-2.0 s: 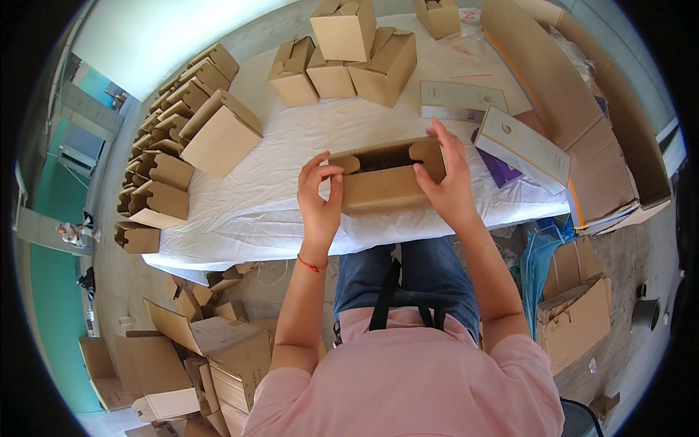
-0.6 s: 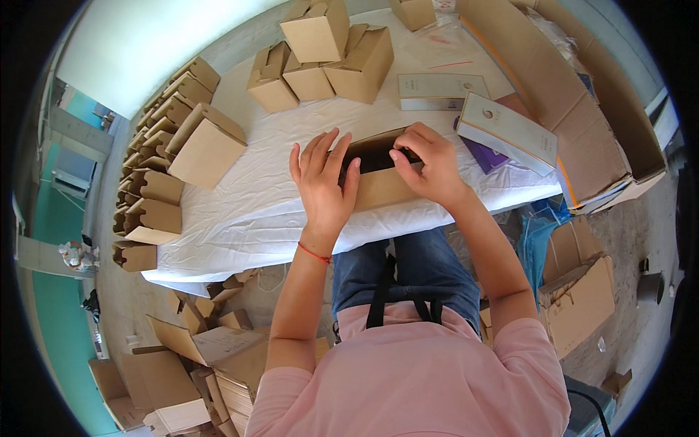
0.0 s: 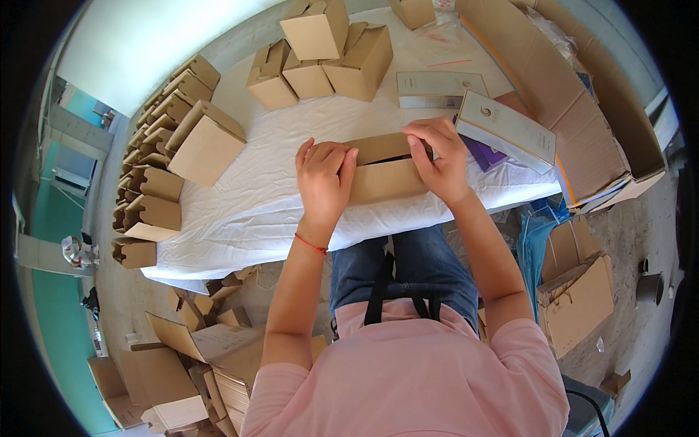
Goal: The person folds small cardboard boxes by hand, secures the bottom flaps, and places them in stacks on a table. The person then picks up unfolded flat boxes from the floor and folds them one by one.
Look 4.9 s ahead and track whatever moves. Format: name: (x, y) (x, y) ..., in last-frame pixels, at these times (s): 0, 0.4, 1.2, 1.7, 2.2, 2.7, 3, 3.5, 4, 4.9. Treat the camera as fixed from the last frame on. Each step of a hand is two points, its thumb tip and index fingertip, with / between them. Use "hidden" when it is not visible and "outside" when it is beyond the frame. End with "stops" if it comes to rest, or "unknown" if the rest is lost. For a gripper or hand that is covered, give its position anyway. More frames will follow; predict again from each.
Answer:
small brown cardboard box: (386, 168) (369, 170) (375, 174) (375, 167) (375, 168) (375, 165) (377, 165) (375, 166) (379, 169) (370, 167)
left hand: (352, 153)/(348, 156) (305, 162)/(305, 150) (348, 177)/(337, 134) (345, 152)/(341, 121) (316, 148)/(320, 116) (331, 136)/(337, 120) (330, 144)/(340, 124) (342, 140)/(337, 116) (326, 175)/(317, 132) (327, 165)/(308, 134)
right hand: (413, 137)/(409, 132) (400, 152)/(395, 139) (377, 168)/(364, 138) (370, 146)/(376, 141) (371, 139)/(359, 131) (392, 126)/(385, 122) (425, 145)/(414, 118) (403, 164)/(397, 126) (423, 161)/(414, 143) (406, 168)/(404, 149)

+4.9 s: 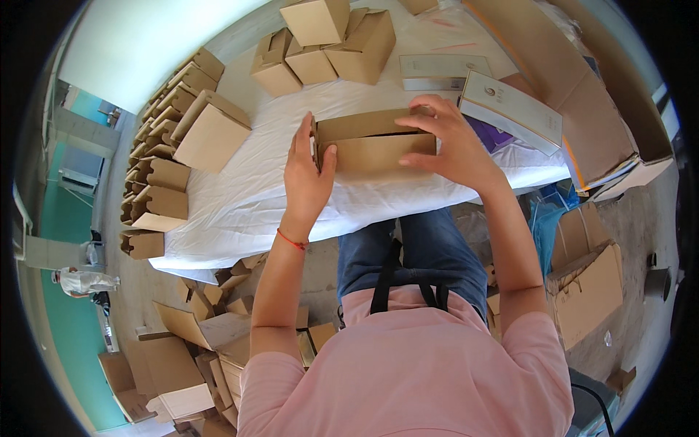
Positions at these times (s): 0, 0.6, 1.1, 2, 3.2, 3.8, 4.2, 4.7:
small brown cardboard box: (374, 145) (384, 143) (384, 138) (384, 140) (385, 132) (366, 134) (382, 129) (248, 79)
left hand: (331, 146)/(311, 115) (340, 144)/(326, 110) (390, 149)/(387, 105) (399, 124)/(405, 103) (331, 134)/(324, 122) (313, 144)/(303, 117) (368, 178)/(315, 120) (262, 122)/(212, 119)
right hand: (411, 147)/(408, 128) (443, 121)/(448, 113) (415, 159)/(427, 95) (411, 141)/(425, 110) (339, 169)/(354, 149) (382, 137)/(386, 113) (426, 116)/(429, 93) (391, 144)/(395, 122)

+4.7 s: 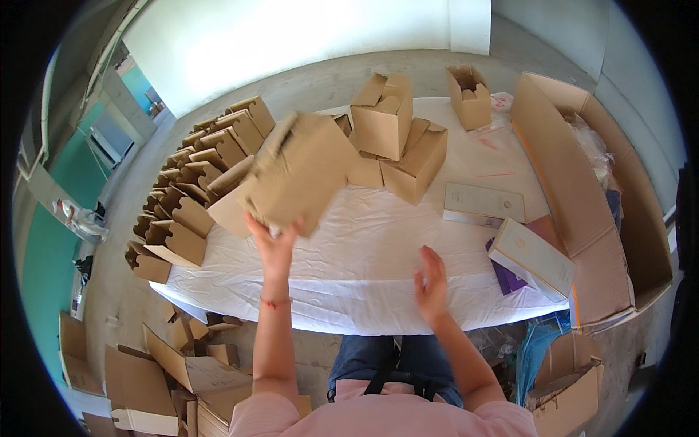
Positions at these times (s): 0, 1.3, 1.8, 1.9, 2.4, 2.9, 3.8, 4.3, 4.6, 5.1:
small brown cardboard box: (297, 173) (325, 125) stops
open empty cardboard box: (229, 200) (292, 218) (202, 245) (210, 247) stops
open carton containing gold boxes: (142, 389) (142, 389) (142, 389) (142, 389) (142, 389) (119, 390) (338, 296) (323, 296) (320, 302) (331, 284)
left hand: (300, 221)/(252, 198) (306, 241)/(305, 239) (213, 247)/(204, 231) (224, 268)/(204, 252) (122, 407)/(113, 416) (98, 404)/(99, 404) (284, 348)/(268, 331) (281, 314)/(250, 291) (286, 319)/(248, 278) (295, 344)/(265, 268)
right hand: (414, 270)/(423, 250) (418, 267)/(414, 258) (417, 263)/(412, 254) (423, 262)/(417, 252) (429, 249)/(422, 239) (428, 251)/(422, 240) (414, 307)/(426, 255) (394, 287)/(386, 265) (394, 296)/(399, 251) (408, 308)/(410, 281)

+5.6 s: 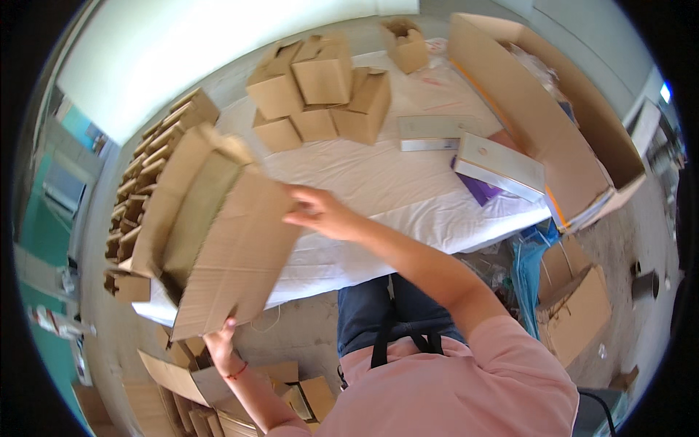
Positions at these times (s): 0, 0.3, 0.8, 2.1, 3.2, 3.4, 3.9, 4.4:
open carton containing gold boxes: (216, 235) (218, 220) (223, 228) stops
silver product box with round logo: (500, 167) (500, 167) (495, 165) (472, 164) (626, 158) stops
purple box: (479, 188) (479, 188) (479, 188) (507, 151) (622, 173) (622, 173) (622, 173) hidden
silver product box with side label: (436, 132) (436, 132) (436, 132) (436, 132) (411, 119) (402, 117) (439, 59) (588, 105)
left hand: (232, 318)/(211, 294) (233, 283)/(204, 282) (342, 277)/(341, 270) (462, 141)/(443, 138) (401, 145)/(386, 111) (386, 141)/(380, 113) (437, 95)/(422, 64) (576, 112)/(567, 75)
right hand: (286, 222)/(276, 188) (288, 240)/(278, 205) (526, 175)/(540, 149) (507, 169)/(500, 172) (578, 165)/(607, 144) (522, 230)/(553, 202) (501, 280)/(513, 261) (495, 293)/(505, 276)

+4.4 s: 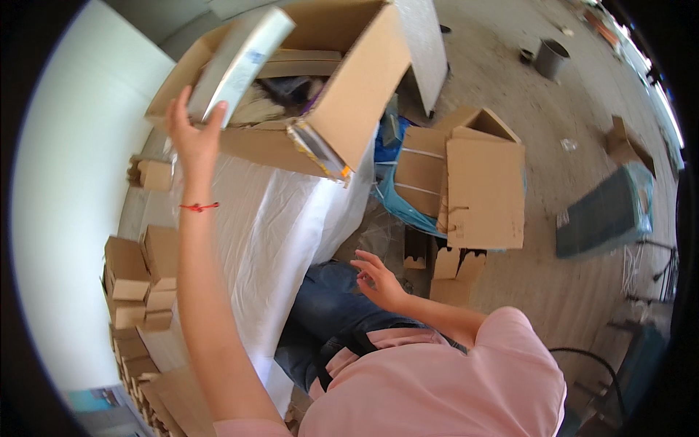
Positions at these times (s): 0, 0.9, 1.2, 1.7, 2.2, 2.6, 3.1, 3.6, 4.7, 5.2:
left hand: (223, 103)/(189, 88) (240, 338)/(233, 333) (242, 340)/(233, 335) outside unknown
right hand: (361, 281)/(353, 263) (247, 308)/(230, 303) (247, 307)/(237, 308) (249, 303)/(238, 304) (250, 308)/(240, 310) (387, 257)/(377, 253) (463, 245)/(469, 212) (475, 236)/(476, 227) (469, 226)/(471, 217) (475, 233)/(483, 203)

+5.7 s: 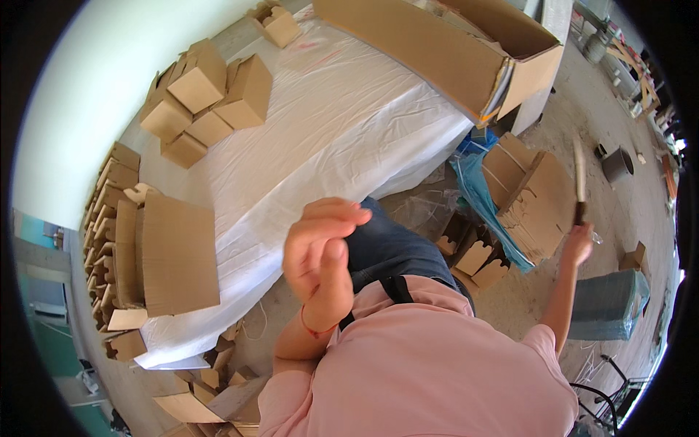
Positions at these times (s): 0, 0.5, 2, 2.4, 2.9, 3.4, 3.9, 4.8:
flat cardboard box blank: (580, 180) (502, 176) (304, 171) (311, 169) (314, 156) (312, 147) (309, 146) (283, 151)
left hand: (340, 240)/(347, 226) (380, 243)/(371, 170) (313, 223)/(313, 209) (313, 224)/(315, 209) (316, 220)/(318, 207) (302, 215)/(304, 204) (292, 212)/(293, 207) (249, 190)/(240, 170)
right hand: (578, 225)/(581, 224) (505, 202)/(505, 182) (333, 149)/(335, 130) (347, 131)/(348, 118) (357, 122)/(359, 104) (362, 116)/(363, 112) (359, 132)/(367, 127) (352, 159)/(335, 154)

